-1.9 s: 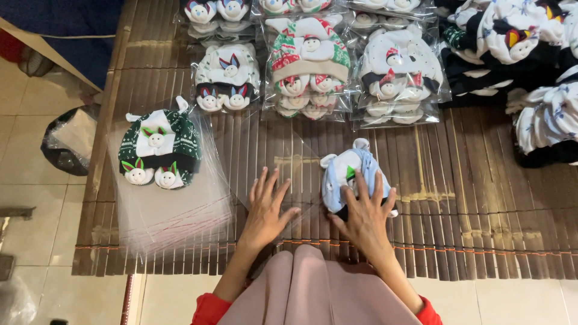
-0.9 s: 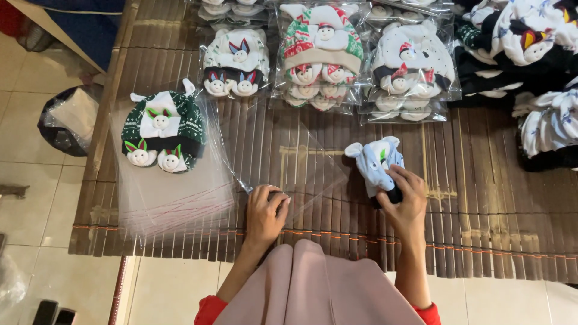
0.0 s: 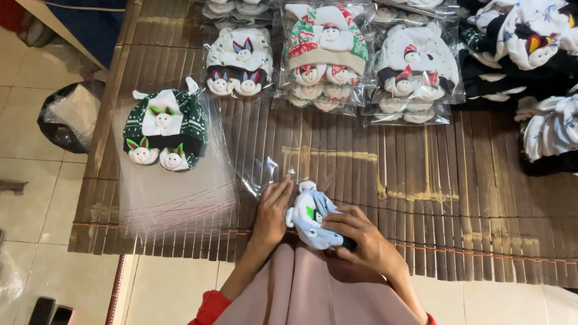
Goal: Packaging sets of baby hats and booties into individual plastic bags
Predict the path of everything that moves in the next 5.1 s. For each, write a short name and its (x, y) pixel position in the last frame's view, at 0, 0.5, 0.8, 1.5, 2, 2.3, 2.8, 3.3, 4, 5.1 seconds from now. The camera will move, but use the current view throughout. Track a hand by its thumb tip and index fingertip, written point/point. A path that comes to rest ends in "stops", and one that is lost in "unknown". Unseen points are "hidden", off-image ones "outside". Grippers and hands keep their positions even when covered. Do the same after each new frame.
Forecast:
light blue baby hat and booties set: (316, 219) (328, 192) (317, 192) (308, 185) (311, 187) (312, 187) (326, 192) (323, 192) (320, 189) (313, 184)
clear plastic bag: (278, 161) (284, 162) (289, 163) (292, 164) (297, 168) (299, 170) (317, 173) (318, 175) (315, 174) (309, 172)
left hand: (283, 202)/(292, 181) (299, 204)/(312, 188) (308, 214)/(326, 196) (308, 216)/(319, 196) (295, 221)/(317, 197) (307, 226)/(307, 208) (307, 219)/(300, 202) (299, 217)/(303, 203) (293, 224)/(257, 183) (283, 220)/(259, 187)
right hand: (339, 252)/(322, 226) (336, 222)/(329, 200) (330, 223)/(323, 202) (322, 213)/(316, 196) (339, 197)/(336, 187) (345, 190)/(350, 164) (362, 210)/(373, 191) (358, 203)/(363, 196) (348, 210)/(362, 185) (345, 203)/(360, 190)

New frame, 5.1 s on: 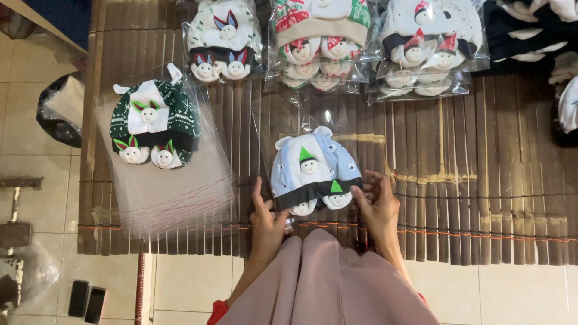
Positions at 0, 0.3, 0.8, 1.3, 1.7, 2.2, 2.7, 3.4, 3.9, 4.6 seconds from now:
light blue baby hat and booties set: (314, 172) (314, 170) (314, 172) (317, 188) (316, 179) (312, 151) stops
clear plastic bag: (310, 158) (308, 157) (310, 163) (311, 172) (313, 176) (313, 167) (312, 170) (310, 171) (311, 168) (314, 163)
left hand: (285, 211)/(257, 179) (309, 225)/(305, 218) (327, 245)/(328, 236) (323, 254)/(325, 249) (322, 255)/(325, 248) (328, 254)/(333, 241) (332, 260)/(344, 248) (278, 195)/(254, 171) (277, 192)/(261, 167) (285, 195)/(279, 172)
right hand: (351, 189)/(367, 173) (360, 203)/(366, 194) (319, 222)/(315, 199) (319, 237)/(315, 218) (321, 219)/(315, 211) (309, 192)/(308, 183) (310, 204)/(304, 179) (363, 198)/(365, 200) (326, 233)/(309, 209) (295, 189)/(305, 177)

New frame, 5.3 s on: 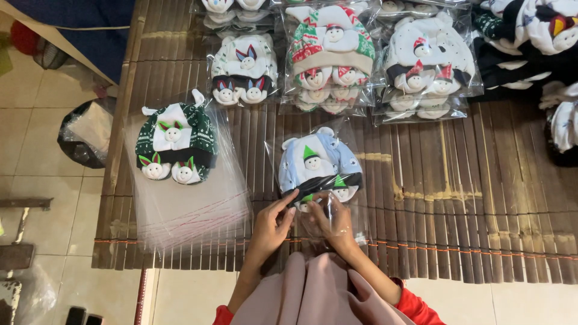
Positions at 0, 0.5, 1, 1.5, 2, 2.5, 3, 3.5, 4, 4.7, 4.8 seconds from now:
light blue baby hat and booties set: (319, 170) (320, 168) (321, 171) (321, 171) (319, 171) (319, 172) (320, 166) (320, 169) (309, 162) (279, 160) (265, 154)
clear plastic bag: (320, 181) (321, 179) (323, 182) (323, 185) (322, 182) (321, 177) (321, 166) (320, 168) (310, 162) (283, 159) (269, 153)
left hand: (292, 209)/(297, 189) (297, 213)/(286, 185) (294, 218)/(272, 185) (290, 216)/(271, 188) (282, 215)/(269, 186) (287, 221)/(266, 182) (282, 201)/(267, 177) (285, 200)/(241, 180) (283, 198)/(255, 184) (272, 190)/(270, 179) (255, 185)/(256, 164)
right hand: (310, 205)/(312, 199) (311, 216)/(310, 190) (344, 257)/(343, 221) (374, 196)/(379, 188) (373, 200)/(378, 185) (368, 204)/(376, 172) (373, 191)/(384, 178) (371, 189)/(387, 171) (344, 195)/(348, 171) (316, 209)/(315, 189) (311, 206)/(305, 186)

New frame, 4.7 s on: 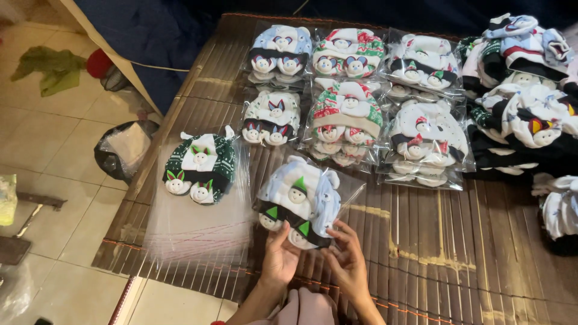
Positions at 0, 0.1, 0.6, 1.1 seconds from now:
light blue baby hat and booties set: (299, 201) (288, 193) (258, 118) (262, 109)
clear plastic bag: (303, 201) (292, 193) (259, 117) (264, 108)
left hand: (288, 227)/(287, 218) (275, 218)/(278, 201) (253, 132)/(250, 126) (256, 117)/(247, 132)
right hand: (325, 253)/(327, 233) (321, 249)/(318, 228) (333, 238)/(327, 231) (336, 232)/(330, 227)

